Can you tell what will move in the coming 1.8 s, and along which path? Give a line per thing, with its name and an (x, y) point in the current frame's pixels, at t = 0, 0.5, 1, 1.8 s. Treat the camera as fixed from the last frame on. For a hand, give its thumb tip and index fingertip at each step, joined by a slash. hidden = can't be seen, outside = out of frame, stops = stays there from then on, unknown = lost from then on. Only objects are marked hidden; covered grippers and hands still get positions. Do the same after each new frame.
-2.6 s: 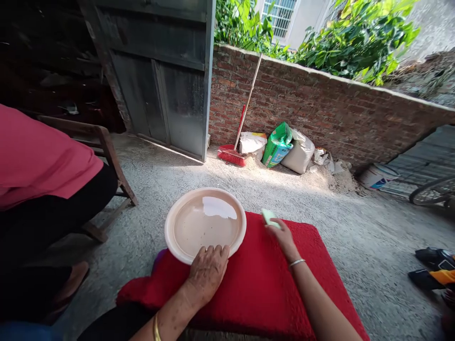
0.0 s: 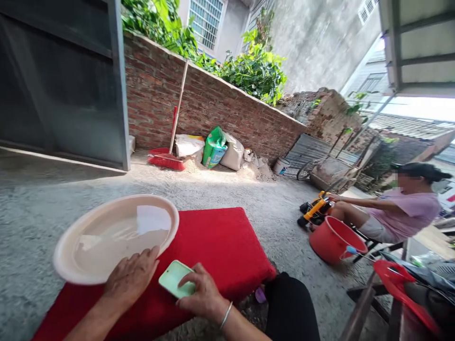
light green scrub brush: (178, 279) (229, 247) (241, 247) (176, 291)
left hand: (150, 261)/(157, 250) (158, 259)/(159, 252) stops
right hand: (182, 300)/(183, 279) (221, 260)/(226, 251) (233, 258)/(236, 249) (171, 330)/(176, 288)

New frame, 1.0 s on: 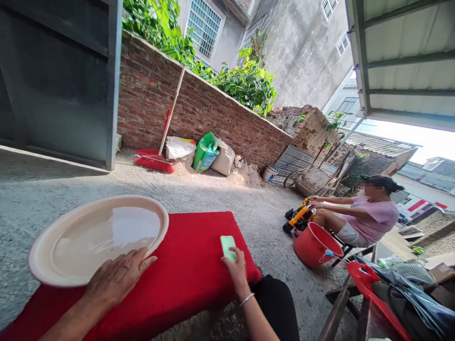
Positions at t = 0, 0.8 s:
light green scrub brush: (229, 249) (160, 296)
right hand: (221, 261)/(224, 252) (154, 336)/(160, 293)

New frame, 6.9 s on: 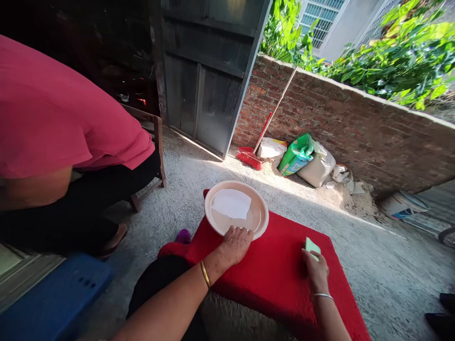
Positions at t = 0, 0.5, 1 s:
light green scrub brush: (312, 249) (282, 276) (301, 288)
right hand: (295, 244)/(298, 246) (289, 296)/(285, 282) (287, 306)/(286, 296)

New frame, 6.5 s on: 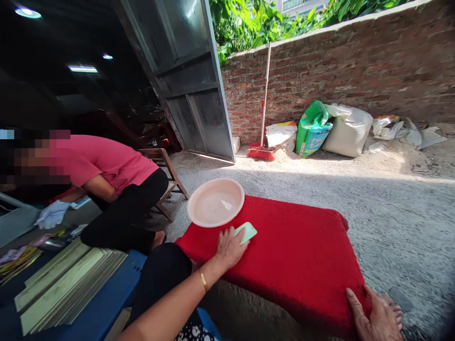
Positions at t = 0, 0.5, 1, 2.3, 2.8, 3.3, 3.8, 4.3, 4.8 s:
light green scrub brush: (245, 233) (314, 250) (236, 231) (310, 239) (297, 266) (281, 302) (335, 310) (331, 253) (328, 232)
left hand: (249, 243)/(246, 229) (317, 265)/(310, 242) (236, 237)/(235, 225) (309, 245)/(305, 232) unknown

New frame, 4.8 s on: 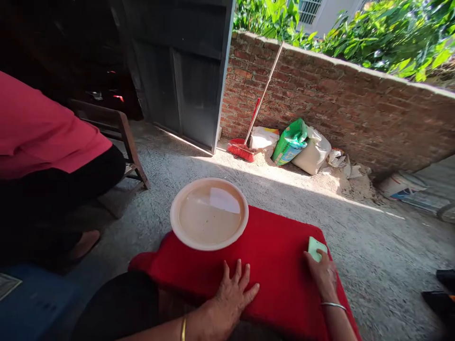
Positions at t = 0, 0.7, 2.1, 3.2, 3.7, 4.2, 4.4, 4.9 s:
light green scrub brush: (317, 250) (296, 238) (253, 226) (246, 250) outside (337, 286) (304, 272) (291, 269)
left hand: (249, 311)/(258, 286) (243, 302)/(257, 288) (250, 306)/(259, 287) (256, 323)/(260, 304) (247, 315)/(259, 310) (248, 313)/(258, 301) (248, 313)/(256, 301) (231, 301)/(251, 300)
right hand: (303, 250)/(311, 250) (299, 243)/(302, 236) (249, 233)/(252, 227) (245, 263)/(244, 251) outside (328, 287)/(335, 287) (293, 277)/(298, 272) unknown

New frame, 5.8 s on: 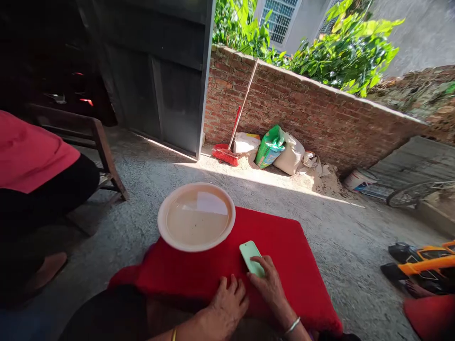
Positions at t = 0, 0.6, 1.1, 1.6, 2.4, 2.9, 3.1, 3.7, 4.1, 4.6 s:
light green scrub brush: (252, 259) (244, 236) (261, 224) (300, 223) (238, 225) (300, 259) (229, 264) (230, 248) (244, 228) (324, 274)
left hand: (241, 310)/(246, 297) (244, 308)/(246, 298) (241, 305)/(245, 299) (242, 306)/(247, 300) (243, 309)/(247, 298) (232, 302)/(238, 289) (245, 339)/(242, 332) outside/(243, 340) outside/(241, 332) (217, 283)/(227, 271)
right hand: (256, 267)/(256, 257) (248, 241)/(248, 235) (261, 229)/(265, 225) (290, 221)/(297, 223) (234, 234)/(235, 227) (289, 263)/(293, 261) (233, 282)/(231, 267) (229, 258)/(230, 247) (238, 238)/(240, 229) (312, 273)/(314, 272)

